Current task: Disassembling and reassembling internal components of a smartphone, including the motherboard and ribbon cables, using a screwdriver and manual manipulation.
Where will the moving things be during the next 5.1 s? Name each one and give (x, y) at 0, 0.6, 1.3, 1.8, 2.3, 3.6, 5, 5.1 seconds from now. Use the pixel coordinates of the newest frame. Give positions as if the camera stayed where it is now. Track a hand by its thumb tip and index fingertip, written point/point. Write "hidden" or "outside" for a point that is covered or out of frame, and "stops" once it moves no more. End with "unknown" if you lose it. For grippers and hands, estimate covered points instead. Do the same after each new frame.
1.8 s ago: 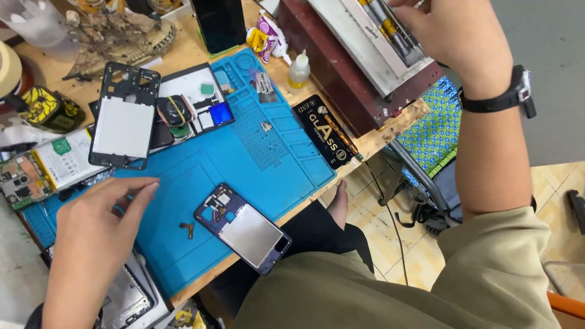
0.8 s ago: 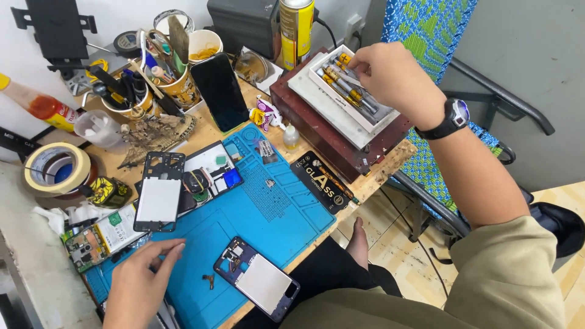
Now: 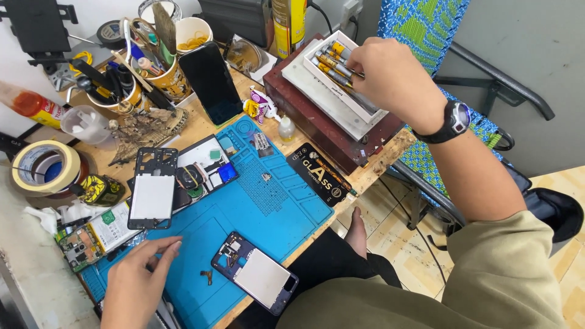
yellow patterned precision screwdriver: hidden hidden hidden hidden hidden (270, 169) (275, 238) (277, 238)
left hand: (176, 252)/(182, 238) (176, 252)/(180, 240) (176, 248)/(180, 239) (174, 247)/(177, 240) (166, 246)/(166, 241) outside (249, 292)/(234, 291) (246, 293)/(233, 290)

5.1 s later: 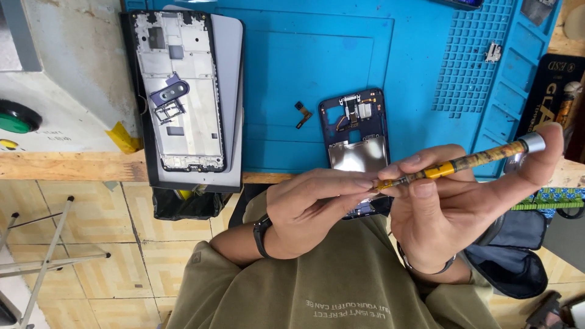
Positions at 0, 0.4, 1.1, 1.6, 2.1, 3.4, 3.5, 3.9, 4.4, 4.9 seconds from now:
yellow patterned precision screwdriver: (461, 164) (469, 203) (409, 78) (372, 74) (374, 78) (359, 90) (367, 88) (367, 91) (371, 88) outside
left hand: (370, 197)/(364, 183) (363, 192)/(365, 181) (353, 148)/(350, 138) (356, 139)/(353, 120) (365, 132)/(356, 102) (358, 130)/(352, 101) (362, 130)/(350, 101) (358, 130)/(352, 101) (354, 130)/(355, 109) (362, 136)/(368, 107)
right hand: (426, 174)/(548, 145) (419, 191)/(527, 211) (375, 87)/(464, 51) (358, 84)/(385, 50) (356, 90)/(381, 54) (358, 101)/(362, 77) (369, 117)/(388, 82) (358, 100)/(380, 80) (348, 94)/(383, 70) (571, 83)/outside

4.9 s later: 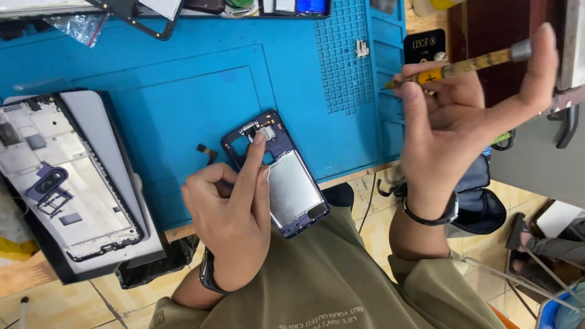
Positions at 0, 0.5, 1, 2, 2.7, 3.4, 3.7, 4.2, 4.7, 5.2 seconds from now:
yellow patterned precision screwdriver: (460, 68) (456, 86) (360, 149) (371, 159) (286, 113) (281, 115) (250, 131) (282, 119) (262, 117) (263, 117)
purple phone frame with silver plate: (276, 174) (274, 175) (274, 175) (274, 175) (270, 177) (268, 178) (267, 175) (267, 171) stops
left hand: (261, 168)/(254, 141) (267, 207)/(255, 200) (293, 222)/(279, 206) (280, 216)/(270, 207) (250, 197)/(238, 192) (254, 191)/(238, 188) (253, 188)/(238, 183) (254, 187)/(239, 181) stops
right hand: (410, 73)/(541, 51) (411, 83)/(525, 81) (333, 171)/(419, 106) (333, 169)/(432, 144) (275, 117)/(308, 102) (270, 115)/(293, 111) (255, 133)/(228, 142) (275, 131)/(302, 112) (262, 136)/(271, 110) (272, 129)/(272, 115)

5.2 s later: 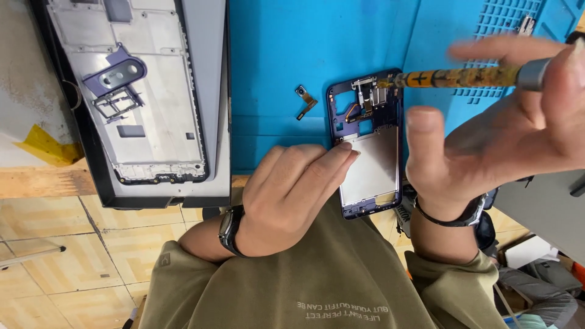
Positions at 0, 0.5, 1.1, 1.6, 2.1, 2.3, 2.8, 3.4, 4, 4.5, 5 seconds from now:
yellow patterned precision screwdriver: (463, 78) (467, 84) outside hidden hidden hidden hidden hidden hidden hidden hidden
purple phone frame with silver plate: (367, 143) (369, 148) (419, 168) (419, 168) (405, 146) (410, 143) (392, 138) (378, 130) (368, 127) (372, 136) (437, 228)
metal slider mechanism with flex cable: (367, 95) (367, 95) (367, 95) (367, 95) (375, 88) (380, 89) (374, 90) (369, 87) (374, 83) (371, 88) (393, 205)
left hand: (356, 158)/(348, 147) (357, 160)/(346, 148) (348, 128)/(359, 120) (397, 110)/(409, 88) (389, 120)/(403, 93) (394, 108)/(404, 92) (394, 91)/(394, 83) (372, 109)/(374, 68) (348, 96)/(359, 60) (346, 104)/(362, 69) (379, 202)/(402, 181)
right hand: (427, 96)/(560, 82) (416, 89)/(581, 88) outside unknown

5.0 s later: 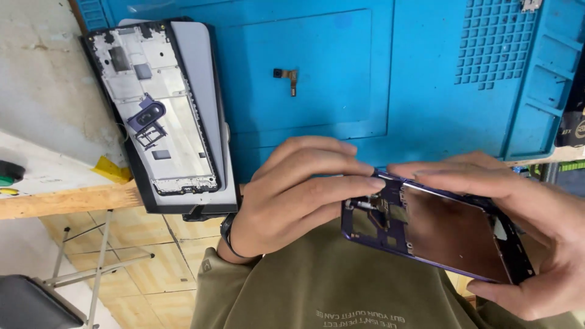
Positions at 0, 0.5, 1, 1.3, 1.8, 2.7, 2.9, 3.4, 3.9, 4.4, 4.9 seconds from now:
purple phone frame with silver plate: (434, 228) (446, 236) (450, 238) (448, 237) (456, 257) (455, 272) (458, 227) (404, 128) (399, 124) (404, 131) (391, 145)
metal slider mechanism with flex cable: (375, 206) (388, 218) (389, 222) (389, 222) hidden hidden hidden (352, 105) (339, 97) stops
tiny silver metal piece: hidden hidden hidden hidden hidden hidden hidden hidden (463, 134) (460, 145) (435, 159)
left hand: (356, 202)/(375, 181) (367, 221)/(382, 204) (365, 218)/(385, 206) (369, 219)/(383, 204) (389, 247)/(391, 214) (406, 284)/(408, 282) (396, 222)/(393, 197) (301, 146)/(332, 107) (401, 197)/(405, 190) (451, 196)/(462, 198) (428, 223)/(434, 219)
right hand: (460, 282)/(422, 168) (469, 294)/(421, 177) (475, 295)/(424, 181) (468, 279)/(425, 181) (504, 303)/(445, 207) (523, 303)/(464, 245) (496, 259)/(446, 202) (411, 178)/(422, 99) (477, 137)/(493, 104) (474, 146)/(476, 134) (442, 167)/(443, 148)

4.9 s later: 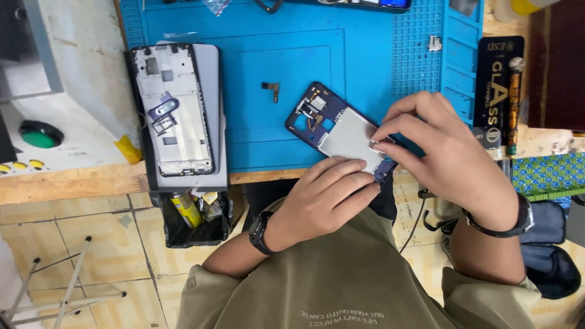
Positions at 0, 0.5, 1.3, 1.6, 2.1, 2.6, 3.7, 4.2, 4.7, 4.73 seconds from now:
purple phone frame with silver plate: (343, 133) (324, 136) (327, 137) (326, 131) (326, 126) (327, 127) (324, 146) (320, 157) (313, 154) (313, 153)
metal slider mechanism with flex cable: (311, 109) (311, 109) (323, 115) (328, 118) (326, 117) (327, 118) (324, 117) (318, 117) stops
tiny silver metal piece: (374, 144) (384, 103) hidden hidden hidden hidden hidden hidden hidden hidden
left hand: (370, 187)/(375, 187) (312, 161)/(301, 137) (311, 117)/(301, 86) (315, 116)/(306, 89) (313, 109)/(306, 82) (314, 110)/(308, 83) (298, 111)/(305, 90) (288, 130)/(291, 112) (283, 128)/(282, 110) (283, 127)/(282, 109)
right hand: (379, 150)/(378, 135) (389, 108)/(393, 97) (321, 115)/(317, 91) (323, 116)/(322, 92) (323, 113)/(323, 92) (324, 114)/(324, 94) (323, 125)/(330, 109) (303, 137)/(310, 129) (301, 136)/(302, 126) (301, 136)/(302, 126)

